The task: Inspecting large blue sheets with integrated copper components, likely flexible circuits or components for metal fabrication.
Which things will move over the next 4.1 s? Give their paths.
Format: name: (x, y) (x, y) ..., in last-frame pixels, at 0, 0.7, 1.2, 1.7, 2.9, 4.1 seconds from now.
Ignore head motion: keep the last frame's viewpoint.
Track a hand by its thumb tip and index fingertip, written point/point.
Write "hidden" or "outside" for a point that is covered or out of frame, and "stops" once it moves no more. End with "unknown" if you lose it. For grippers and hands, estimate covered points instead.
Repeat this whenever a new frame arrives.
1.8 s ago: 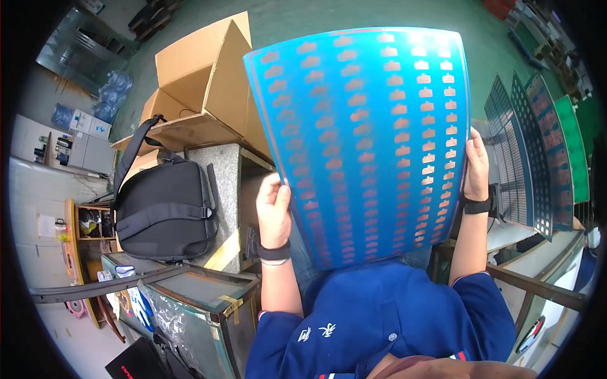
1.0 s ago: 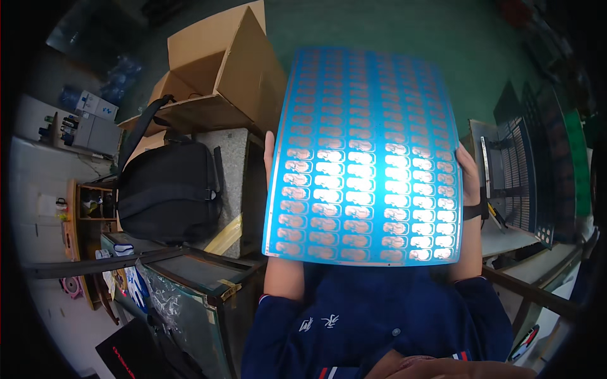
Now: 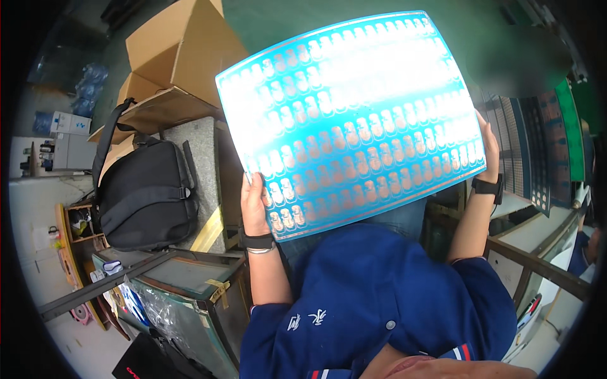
blue sheet with copper patterns: (353, 121) (355, 134) (341, 114) (360, 153) (350, 118) (398, 69)
left hand: (254, 175)/(261, 167) (242, 181)/(247, 172) (254, 189)/(250, 181) (259, 164)/(261, 149) (241, 171)/(239, 166) (332, 161)/(338, 157)
right hand: (489, 122)/(471, 110) (467, 117)/(451, 105) (466, 120)/(465, 109) (466, 115)/(460, 101) (456, 112)/(455, 94) (435, 116)/(432, 105)

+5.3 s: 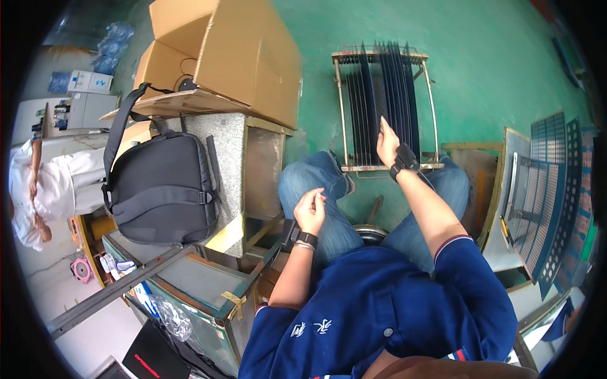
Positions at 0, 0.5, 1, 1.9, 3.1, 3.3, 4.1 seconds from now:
blue sheet with copper patterns: hidden (375, 90) (421, 122) (408, 154) (396, 180) (406, 174) (412, 207)
left hand: (317, 194)/(322, 190) (326, 191)/(328, 187) (316, 177)/(330, 168) (274, 202)/(309, 177) (267, 206)/(275, 194) (274, 214)/(275, 206) (275, 212)/(294, 189)
right hand: (383, 134)/(384, 116) (390, 141)/(393, 134) (513, 192)/(503, 179) (498, 176)/(491, 155) (515, 206)/(514, 184) (519, 194)/(522, 183) (524, 193)/(523, 182)

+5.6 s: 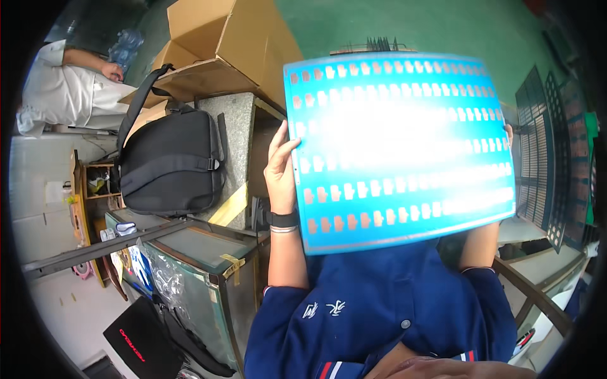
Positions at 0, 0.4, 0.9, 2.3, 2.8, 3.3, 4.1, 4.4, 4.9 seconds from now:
blue sheet with copper patterns: (400, 150) (405, 139) (406, 85) (381, 81) (372, 92) hidden hidden hidden hidden
blue sheet with copper patterns: hidden hidden hidden hidden hidden (363, 82) (400, 85) (403, 95) (413, 106)
left hand: (296, 151)/(300, 140) (295, 152)/(295, 131) (338, 133)/(339, 120) (313, 166)/(316, 160) (314, 167)/(319, 162) (315, 167)/(319, 160) (334, 129)/(339, 116) (336, 152)/(339, 133) (334, 172)/(338, 155)
right hand: (511, 138)/(501, 121) (511, 141)/(501, 122) (484, 154)/(466, 128) (393, 101)/(395, 85) (369, 138)/(371, 124) (377, 122)/(379, 119) (490, 159)/(478, 142) (493, 149)/(479, 140) (506, 127)/(494, 114)

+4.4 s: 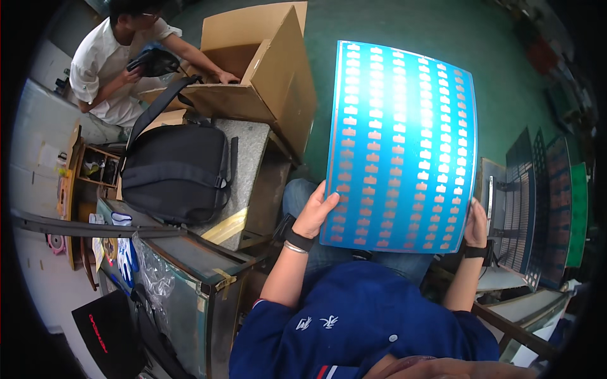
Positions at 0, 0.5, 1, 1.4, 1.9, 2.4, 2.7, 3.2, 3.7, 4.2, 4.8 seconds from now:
blue sheet with copper patterns: (402, 150) (410, 160) (415, 139) (398, 171) (398, 170) (409, 136) (400, 149) (398, 162) (403, 151) (395, 189) (387, 181)
left hand: (339, 192)/(342, 176) (333, 210)/(337, 197) (329, 163)/(323, 153) (332, 162)/(327, 151) (321, 170)/(330, 153) (346, 184)/(349, 169) (325, 189)/(329, 177) (296, 190)/(305, 187) (297, 183)/(299, 180) (305, 178)/(300, 162) (302, 175)/(308, 165)
right hand: (476, 202)/(465, 194) (489, 182)/(480, 170) (498, 184)/(500, 171) (476, 186)/(464, 170) (473, 182)/(464, 169) (480, 191)/(476, 178) (503, 203)/(500, 186) (489, 199)/(485, 187) (500, 198)/(503, 189) (486, 188)/(478, 173) (491, 184)/(477, 173)

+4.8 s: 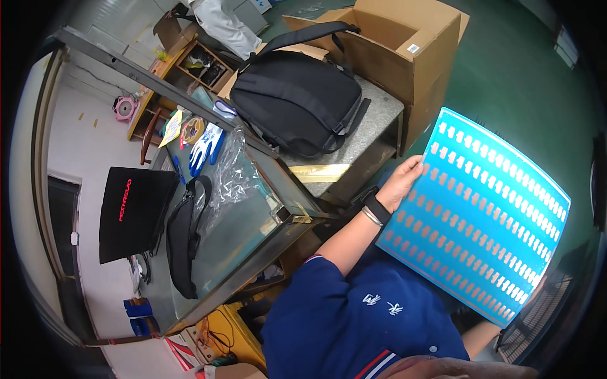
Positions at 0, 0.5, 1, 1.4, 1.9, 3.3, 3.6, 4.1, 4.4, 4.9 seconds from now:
blue sheet with copper patterns: (482, 213) (479, 213) (476, 219) (478, 226) (477, 231) (509, 202) (539, 197) (495, 175) (493, 178) (482, 169)
left hand: (424, 164)/(432, 159) (413, 160)/(421, 157) (406, 157)/(414, 155) (404, 163)/(410, 162) (398, 160)/(403, 159) (438, 185)/(441, 178) (456, 218)/(459, 219) (407, 191)/(412, 189) stops
right hand: (545, 272)/(541, 255) (543, 274)/(539, 258) (542, 274)/(537, 262) (542, 269)/(536, 257) (539, 264)/(534, 253) (533, 280)/(530, 248) (534, 255)/(539, 245) (493, 211)/(501, 204) (495, 203)/(502, 193) (474, 191)/(482, 179)

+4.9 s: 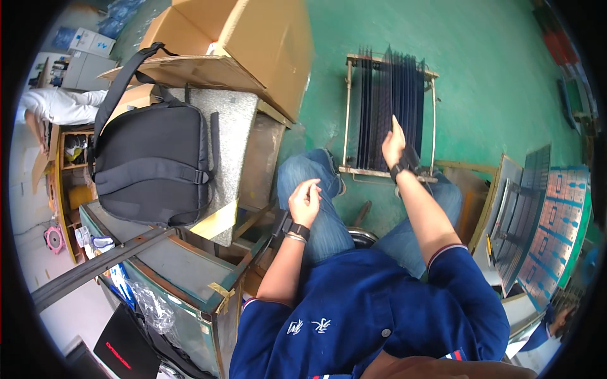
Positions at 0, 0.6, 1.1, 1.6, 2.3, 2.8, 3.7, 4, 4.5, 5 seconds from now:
blue sheet with copper patterns: hidden (365, 107) (380, 100) (423, 142) (398, 170) (396, 172) (419, 134) (418, 204) (398, 193) (416, 137)
left hand: (312, 187)/(317, 182) (317, 187)/(321, 182) (316, 184)/(319, 181) (317, 165)/(340, 163) (306, 181)/(318, 172) (297, 181)/(308, 171) (310, 187)/(310, 177) (326, 186)/(328, 175) (306, 178)/(316, 146) (319, 195)/(323, 180)
right hand: (388, 132)/(392, 115) (369, 148)/(373, 136) (398, 140)/(401, 140) (498, 209)/(491, 192) (498, 214)/(479, 191) (498, 214)/(477, 190) (506, 190)/(508, 174) (497, 188)/(502, 176) (487, 189)/(479, 170) (493, 201)/(488, 179)

